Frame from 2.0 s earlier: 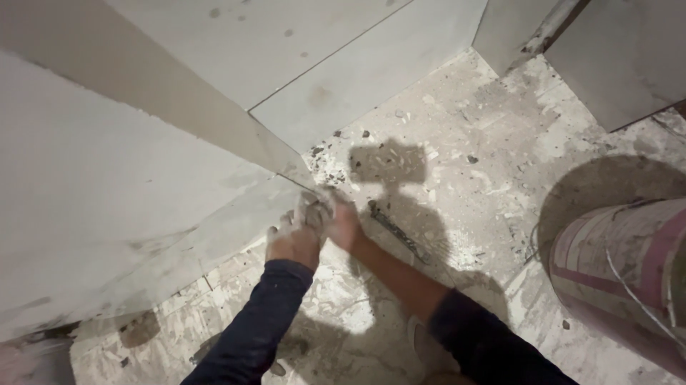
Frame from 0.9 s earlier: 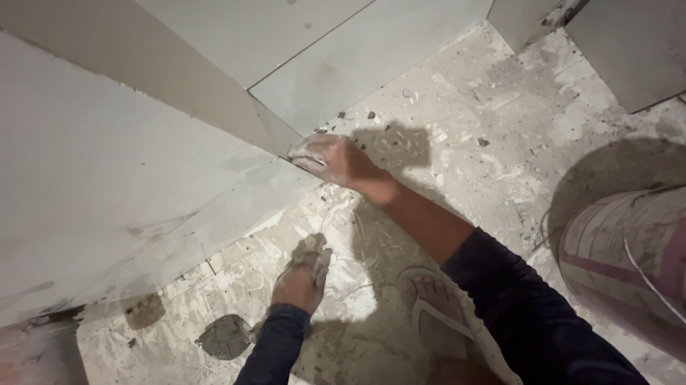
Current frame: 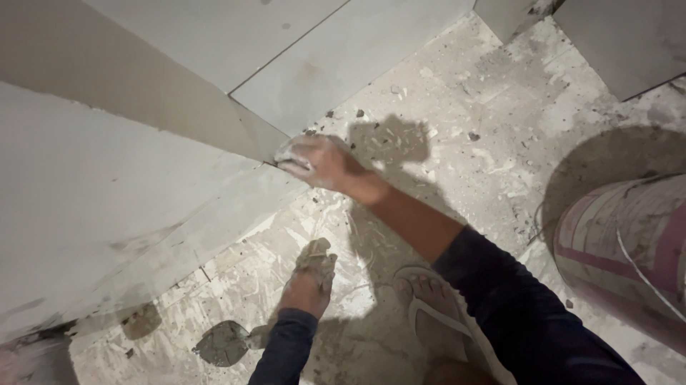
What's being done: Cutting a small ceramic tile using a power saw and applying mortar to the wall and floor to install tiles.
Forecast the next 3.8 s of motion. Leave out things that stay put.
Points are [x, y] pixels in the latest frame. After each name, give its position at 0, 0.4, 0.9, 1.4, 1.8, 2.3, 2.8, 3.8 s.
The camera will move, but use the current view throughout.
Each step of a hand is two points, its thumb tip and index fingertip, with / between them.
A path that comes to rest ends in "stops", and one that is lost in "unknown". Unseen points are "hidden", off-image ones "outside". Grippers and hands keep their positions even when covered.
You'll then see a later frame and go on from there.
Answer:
small tile with ridged back: [260, 134] [274, 133] [275, 135] [335, 194] [293, 250] [265, 251] [230, 275] [230, 275]
slim dark metal hand tool: [397, 232] [397, 232] [397, 232] [397, 232] [389, 230] [379, 227] [372, 232] [368, 239]
left hand: [331, 274]/[320, 260] [335, 274]/[324, 264] [335, 271]/[322, 263] [333, 269]/[324, 254] [268, 286]/[266, 278] [236, 280]/[242, 277] [302, 253]/[290, 237] [274, 129]/[238, 123]
right hand: [284, 166]/[283, 152] [302, 164]/[294, 132] [303, 149]/[296, 144] [399, 181]/[402, 184] [349, 231]/[345, 215] [394, 244]/[395, 224] [384, 246]/[390, 234] [375, 251]/[387, 225]

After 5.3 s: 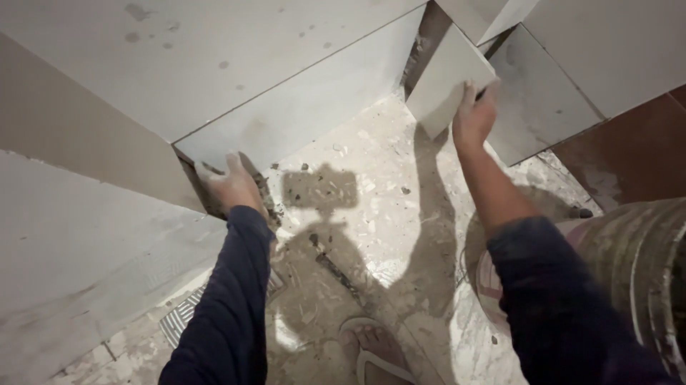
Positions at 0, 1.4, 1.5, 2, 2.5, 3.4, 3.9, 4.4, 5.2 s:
small plain grey tile: [450, 81] [505, 95] [502, 93] [502, 83] stops
large tile with ridged back: [305, 105] [305, 105] [305, 105] [305, 105] [313, 122] [353, 115] [376, 105] [367, 132] [395, 216]
left hand: [230, 154]/[199, 159] [241, 163]/[213, 167] [241, 164]/[223, 167] [243, 165]/[213, 167] [251, 170]/[212, 178] [258, 195]/[251, 179] [257, 187]/[266, 171] [264, 218]/[270, 211] [315, 306]/[324, 308]
right hand: [467, 82]/[480, 78] [542, 96]/[545, 92] [538, 96]/[541, 96] [428, 79]/[448, 49] [428, 54]/[434, 31] [418, 72]/[420, 72] [453, 68]/[446, 62] [456, 97]/[463, 95] [480, 218]/[490, 211]

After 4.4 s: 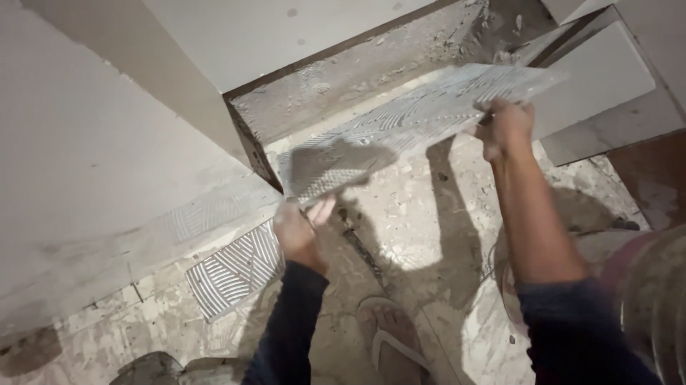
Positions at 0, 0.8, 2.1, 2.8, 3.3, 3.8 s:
large tile with ridged back: [407, 126] [421, 212] [400, 228] stops
mortar trowel: [171, 372] [171, 372] [171, 372] [171, 372] outside [363, 323]
left hand: [296, 204]/[302, 197] [334, 295]/[342, 298] outside [220, 369]/[216, 361] outside outside/[341, 384]
right hand: [495, 98]/[502, 97] [503, 221]/[514, 215] [450, 299]/[449, 292] outside/[398, 355] [370, 355]/[363, 341] [359, 372]/[351, 359]

